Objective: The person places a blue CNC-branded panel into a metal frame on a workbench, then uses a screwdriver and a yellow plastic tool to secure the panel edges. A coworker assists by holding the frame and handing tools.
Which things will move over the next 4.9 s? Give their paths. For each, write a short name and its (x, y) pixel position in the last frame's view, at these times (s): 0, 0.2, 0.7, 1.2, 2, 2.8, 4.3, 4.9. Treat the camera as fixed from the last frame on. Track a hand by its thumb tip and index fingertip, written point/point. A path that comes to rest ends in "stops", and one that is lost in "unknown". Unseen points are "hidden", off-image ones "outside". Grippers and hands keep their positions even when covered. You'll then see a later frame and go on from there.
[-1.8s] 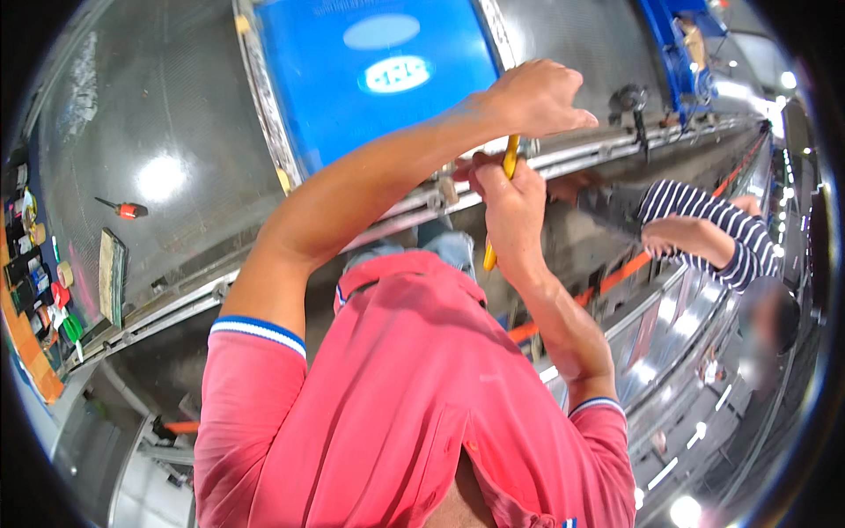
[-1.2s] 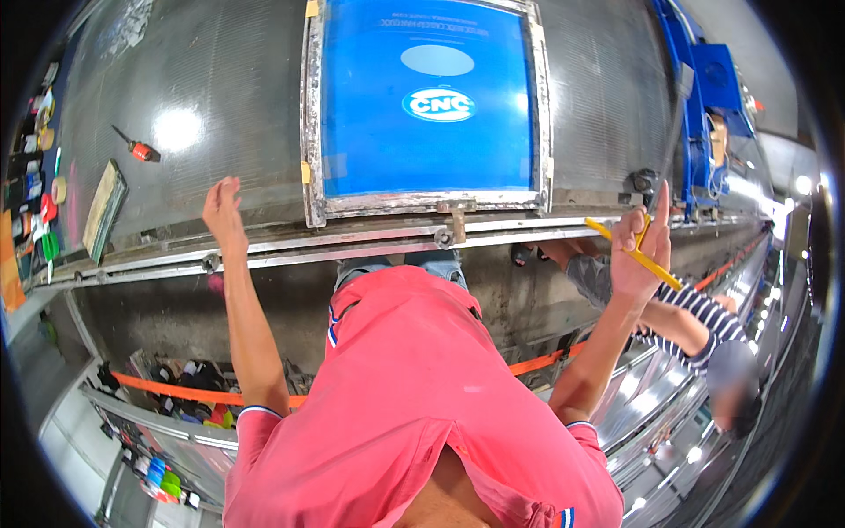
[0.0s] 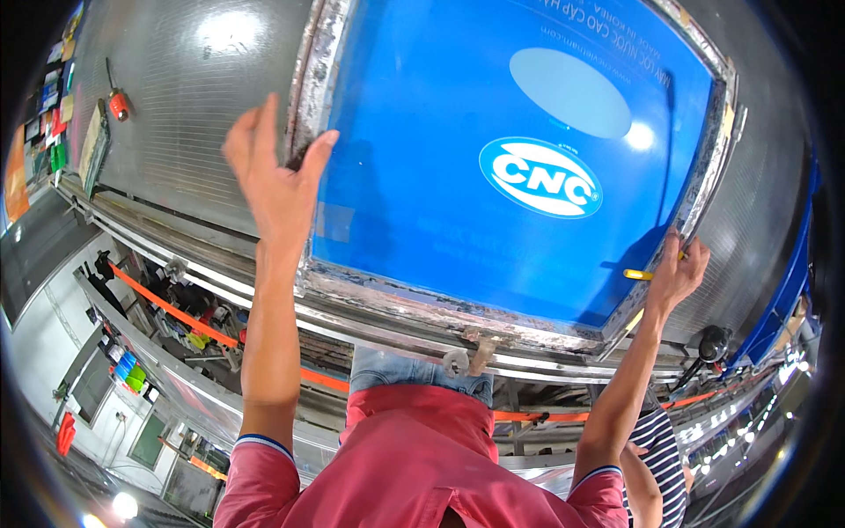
blue CNC screen in metal frame: (522, 143) (521, 148) (532, 146) (546, 148) (534, 147) (515, 148) (408, 297) (539, 149)
yellow T-handle socket wrench: (695, 231) (694, 238) (683, 234) (673, 243) (681, 243) (693, 240) outside (681, 252)
left hand: (314, 138)/(280, 105) (311, 313)/(302, 319) (335, 383)/(340, 386) (557, 328)/(593, 232) (521, 314)/(547, 218) (478, 293)/(493, 196) (292, 251)/(302, 195) (339, 231)/(315, 204)
right hand: (673, 232)/(678, 238) (673, 234)/(676, 237) (662, 227)/(666, 241) (663, 228)/(669, 233) (667, 231)/(672, 244) (677, 235)/(681, 235) outside (657, 239)/(675, 262)

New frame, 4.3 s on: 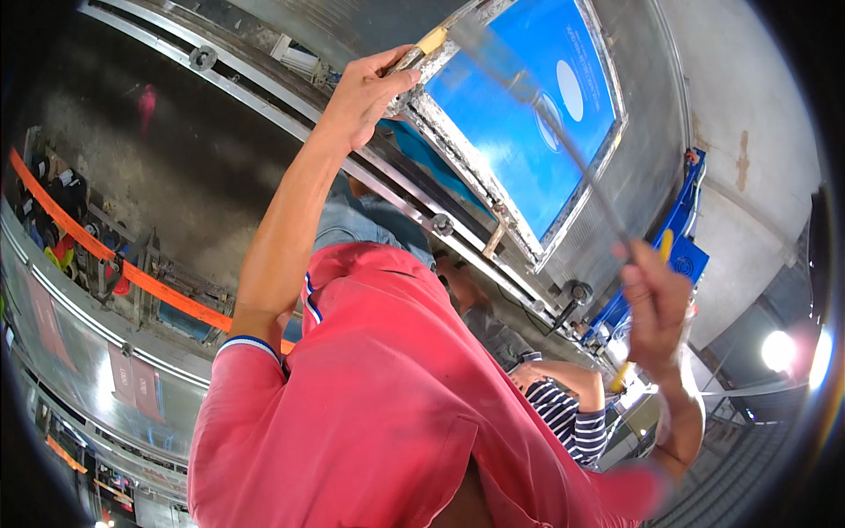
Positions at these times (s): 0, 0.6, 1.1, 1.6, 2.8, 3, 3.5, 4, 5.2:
blue CNC screen in metal frame: (528, 116) (506, 109) (500, 111) (478, 115) (473, 119) (471, 118) (478, 106) (484, 102) (471, 112)
yellow T-handle socket wrench: (614, 227) (571, 210) (565, 216) (560, 215) stops
left hand: (421, 76)/(421, 54) (375, 104)/(363, 77) (358, 103)/(355, 73) (325, 139)/(315, 107) (488, 187)/(498, 128) (483, 187)/(497, 129) (495, 185)/(510, 127) (504, 209)/(525, 165) (506, 216)/(523, 170)
right hand: (614, 281)/(605, 274) (555, 198)/(565, 216) (553, 205)/(556, 223) (550, 208)/(551, 222) stops

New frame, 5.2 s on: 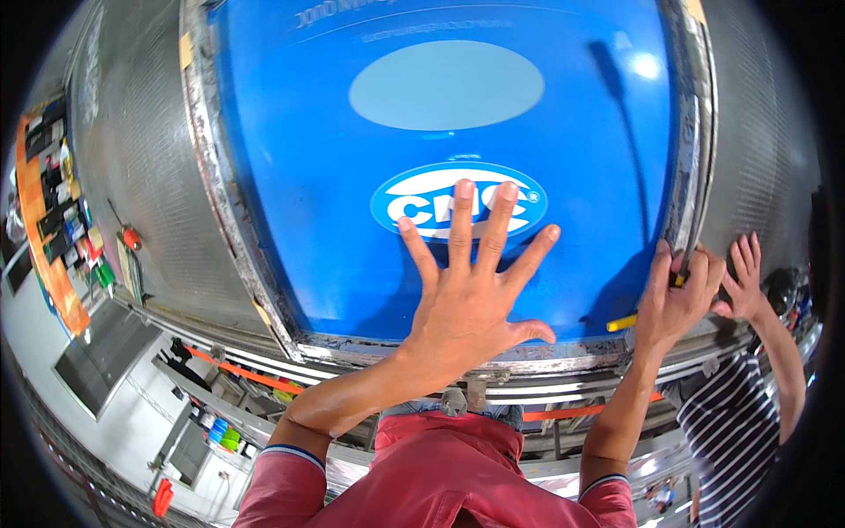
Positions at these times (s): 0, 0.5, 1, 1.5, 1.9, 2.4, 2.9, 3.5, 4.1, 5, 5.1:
blue CNC screen in metal frame: (452, 158) (491, 156) (471, 133) (448, 127) (491, 124) (458, 134) stops
yellow T-handle socket wrench: (688, 251) (695, 245) (695, 244) (690, 251) (687, 247) (214, 258) (165, 260) (184, 253) stops
red screwdriver handle: (131, 238) (131, 238) (131, 238) (131, 238) (131, 238) (142, 270) (165, 319) (239, 333) (242, 402) (475, 515) (478, 495)
metal screwdriver shaft: (115, 214) (115, 214) (115, 214) (115, 214) (115, 214) (115, 214) (115, 214) (131, 198) (126, 334) (396, 517) (431, 505)
left hand: (549, 340)/(552, 235) (497, 321)/(443, 214) (486, 311)/(432, 210) (550, 329)/(542, 225) (431, 302)/(376, 233) (148, 217)/(151, 211) (183, 287)/(177, 267) (139, 197)/(141, 209) (172, 323)/(166, 310) (443, 474)/(446, 467) (465, 467)/(469, 457)
right hand: (665, 245)/(678, 268) (678, 238)/(689, 252) (672, 238)/(684, 258) (666, 237)/(679, 255) (695, 234)/(706, 221) (189, 264)/(194, 251) (182, 264)/(187, 246) (253, 315)/(262, 298) (268, 383)/(266, 366) (464, 464)/(489, 471) (473, 461)/(486, 442)

